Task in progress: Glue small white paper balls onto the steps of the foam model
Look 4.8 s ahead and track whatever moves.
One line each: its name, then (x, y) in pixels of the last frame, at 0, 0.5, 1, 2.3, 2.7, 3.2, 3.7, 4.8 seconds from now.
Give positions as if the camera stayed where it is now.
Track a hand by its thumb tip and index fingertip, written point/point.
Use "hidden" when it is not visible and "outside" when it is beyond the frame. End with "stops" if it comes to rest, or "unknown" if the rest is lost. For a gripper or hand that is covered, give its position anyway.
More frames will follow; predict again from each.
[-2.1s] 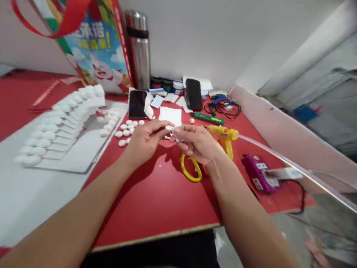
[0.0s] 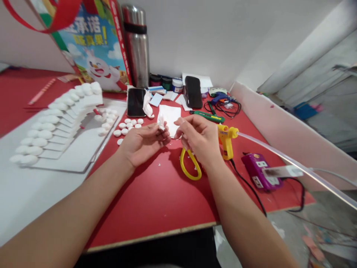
small white paper-wrapped ball: (162, 125) (162, 125) (169, 132) stops
left hand: (162, 125)/(164, 125) (164, 131)/(167, 128) (166, 135)/(170, 133) (170, 130)/(172, 129) (169, 131)/(175, 129) (171, 130)/(173, 128) (171, 132)/(176, 130) (164, 136)/(168, 131)
right hand: (177, 118)/(178, 128) (177, 122)/(176, 125) (173, 133)/(173, 129) stops

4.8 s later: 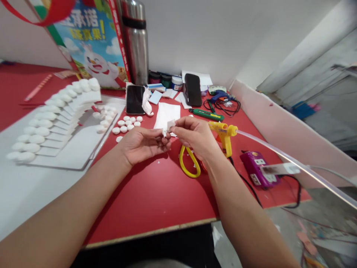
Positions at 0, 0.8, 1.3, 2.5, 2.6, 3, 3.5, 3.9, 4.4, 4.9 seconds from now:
left hand: (163, 134)/(167, 129) (170, 130)/(176, 129) (173, 128)/(173, 125) (171, 129)/(173, 125) (171, 129)/(173, 125) (171, 129)/(173, 125) (172, 130)/(172, 126) (173, 130)/(171, 127) (164, 124)/(166, 129) (166, 127)/(166, 127)
right hand: (171, 128)/(174, 127) (167, 125)/(173, 134) (171, 128)/(173, 137) (175, 119)/(175, 129) (173, 119)/(177, 129) (171, 127)/(175, 129) (170, 130)/(173, 134) (170, 132)/(171, 134) (181, 113)/(180, 123) (175, 118)/(177, 129)

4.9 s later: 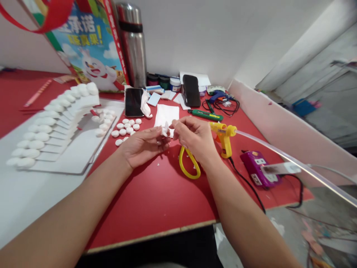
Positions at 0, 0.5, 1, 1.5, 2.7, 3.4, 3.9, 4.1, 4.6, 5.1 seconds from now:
small white paper-wrapped ball: (166, 130) (166, 131) (169, 129) (173, 133) (165, 126) (165, 128) (166, 124) (167, 125) (163, 122) (163, 124)
yellow hot glue gun: (224, 134) (224, 134) (224, 134) (224, 134) (202, 132) (194, 136) (196, 136) (197, 134) (202, 123) (192, 128)
left hand: (164, 129)/(165, 129) (172, 133)/(167, 130) (170, 131)/(166, 129) (175, 135)/(169, 131) (168, 126)/(163, 124) (170, 129)/(164, 125) (167, 127)/(161, 124) (168, 127)/(162, 126) (163, 122)/(159, 122) (164, 123)/(159, 123)
right hand: (172, 120)/(175, 131) (169, 129)/(169, 130) (172, 127)/(175, 131) (223, 146)/(231, 144) (192, 135)/(191, 150) (183, 141)/(185, 154) (184, 140)/(186, 154) (185, 137)/(191, 158) (190, 127)/(191, 144) (182, 133)/(189, 149)

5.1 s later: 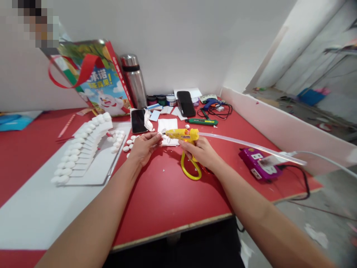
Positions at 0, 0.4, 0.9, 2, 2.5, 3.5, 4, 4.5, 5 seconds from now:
yellow hot glue gun: (186, 136) (189, 134) (188, 134) (190, 134) (201, 128) (213, 134) stops
left hand: (163, 135)/(161, 135) (163, 134)/(160, 135) (164, 134)/(161, 136) (164, 135)/(162, 137) (164, 135)/(161, 134) (166, 136)/(163, 137) (166, 136)/(165, 138) (167, 137)/(166, 138) (168, 139)/(166, 141)
right hand: (179, 141)/(188, 154) (181, 138)/(190, 152) (181, 140)/(191, 152) (182, 139)/(192, 154) (194, 131)/(195, 143) (209, 148)/(216, 145) (169, 139)/(166, 135) (170, 140)/(165, 136) (171, 143)/(163, 138)

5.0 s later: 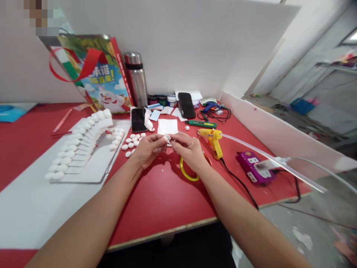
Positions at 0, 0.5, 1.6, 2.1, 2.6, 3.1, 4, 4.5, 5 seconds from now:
left hand: (170, 139)/(167, 141) (170, 140)/(167, 143) (170, 138)/(163, 145) (171, 138)/(162, 147) (176, 145)/(171, 140) (173, 142)/(174, 136) (172, 141)/(175, 138) (173, 143)/(175, 138) (168, 139)/(168, 138)
right hand: (172, 143)/(165, 138) (175, 144)/(165, 140) (173, 146)/(165, 143) (172, 148)/(167, 144) (177, 136)/(174, 134) (175, 137)/(177, 139) (172, 141)/(175, 140) (171, 140)/(174, 140) (175, 136)/(174, 133)

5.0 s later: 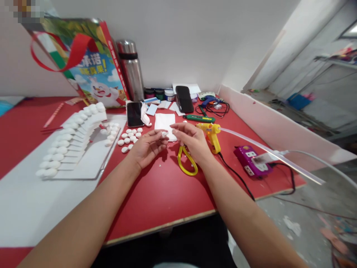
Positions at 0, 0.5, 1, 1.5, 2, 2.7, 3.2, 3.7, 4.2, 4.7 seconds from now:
scissors with yellow and red handles: (186, 152) (186, 152) (186, 152) (187, 147) (195, 144) (183, 151) (182, 151) (183, 153) (185, 155) (194, 150)
left hand: (165, 133)/(165, 132) (168, 130)/(167, 139) (167, 137)/(169, 133) (159, 133)/(165, 135) (160, 134)/(163, 130) (164, 139)/(164, 133) (165, 140)/(166, 135) (166, 141)/(166, 137) (169, 142)/(168, 138) (169, 141)/(173, 132)
right hand: (172, 130)/(172, 127) (165, 138)/(169, 136) (167, 137)/(170, 133) (188, 154)/(192, 148) (191, 150)/(193, 142) (174, 168)/(182, 147) (174, 166)/(183, 149) (179, 161)/(183, 152) (182, 163)/(184, 154) (187, 154)/(195, 150)

